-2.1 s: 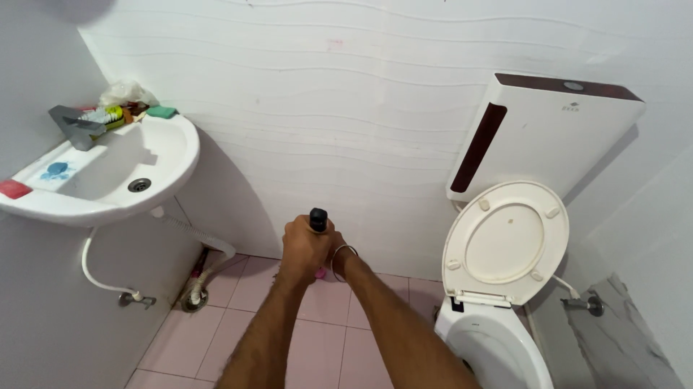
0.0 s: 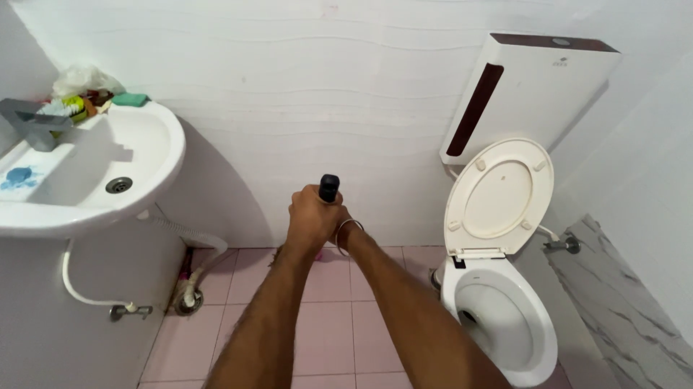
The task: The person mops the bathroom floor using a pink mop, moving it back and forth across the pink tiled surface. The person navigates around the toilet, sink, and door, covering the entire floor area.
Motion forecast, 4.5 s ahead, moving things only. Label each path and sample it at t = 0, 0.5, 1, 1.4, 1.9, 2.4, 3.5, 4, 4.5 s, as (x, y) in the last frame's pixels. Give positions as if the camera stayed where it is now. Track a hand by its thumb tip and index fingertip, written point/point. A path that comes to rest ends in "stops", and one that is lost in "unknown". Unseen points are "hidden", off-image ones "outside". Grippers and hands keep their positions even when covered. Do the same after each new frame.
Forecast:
pink mop with black grip: (323, 225) (319, 221) (312, 225) (306, 228) (298, 234) (293, 255) (319, 304) (382, 340) (450, 387)
left hand: (335, 200)/(334, 214) (329, 192)/(327, 206) (319, 197)/(319, 209) (313, 198)/(309, 211) (300, 210)/(296, 223) (295, 244)/(291, 256) (322, 302)/(326, 307) (397, 339)/(399, 343) outside
right hand: (311, 217)/(311, 218) (307, 209)/(309, 214) (308, 214)/(311, 219) (306, 208)/(306, 212) (302, 213)/(303, 218) (298, 228)/(297, 233) (312, 280)/(317, 253) (374, 303)/(383, 277) (439, 336)/(453, 308)

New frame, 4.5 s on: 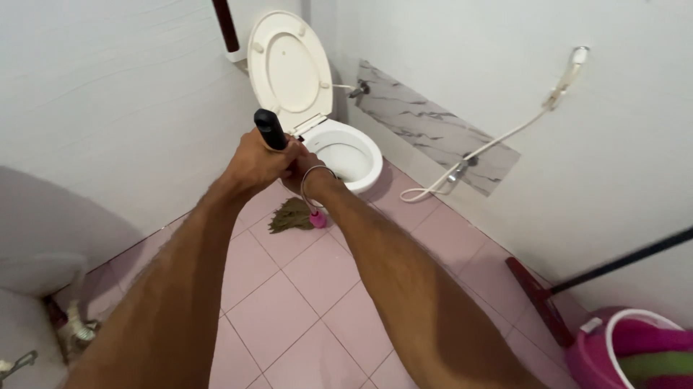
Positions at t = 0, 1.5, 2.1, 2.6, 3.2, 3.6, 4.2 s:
pink mop with black grip: (301, 184) (324, 183) (332, 181) (341, 174) (342, 181) (333, 197) (348, 222)
left hand: (298, 146)/(302, 155) (333, 141)/(335, 149) (345, 135)/(346, 143) (360, 127)/(360, 135) (364, 144)/(364, 148) (348, 171)/(349, 172) (358, 210)/(366, 213)
right hand: (289, 171)/(288, 148) (313, 170)/(316, 168) (320, 165)/(324, 161) (333, 160)/(337, 155) (335, 170)/(341, 166) (327, 188)/(326, 181) (341, 210)/(338, 201)

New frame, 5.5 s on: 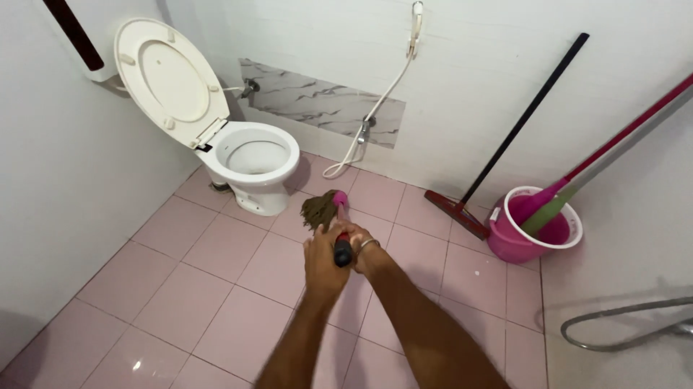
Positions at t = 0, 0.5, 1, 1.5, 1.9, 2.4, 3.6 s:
pink mop with black grip: (342, 220) (333, 217) (324, 210) (324, 188) (328, 165) (327, 151) (328, 95)
left hand: (358, 234)/(351, 225) (330, 236)/(337, 246) (319, 231)/(325, 241) (319, 202)/(322, 214) (332, 169)/(335, 185) (339, 146)/(334, 165) (347, 46)/(347, 69)
right hand: (343, 220)/(333, 228) (323, 231)/(330, 237) (315, 223)/(323, 229) (319, 208)/(324, 215) (319, 191)/(323, 196) (337, 201)/(337, 201) (339, 99)/(328, 102)

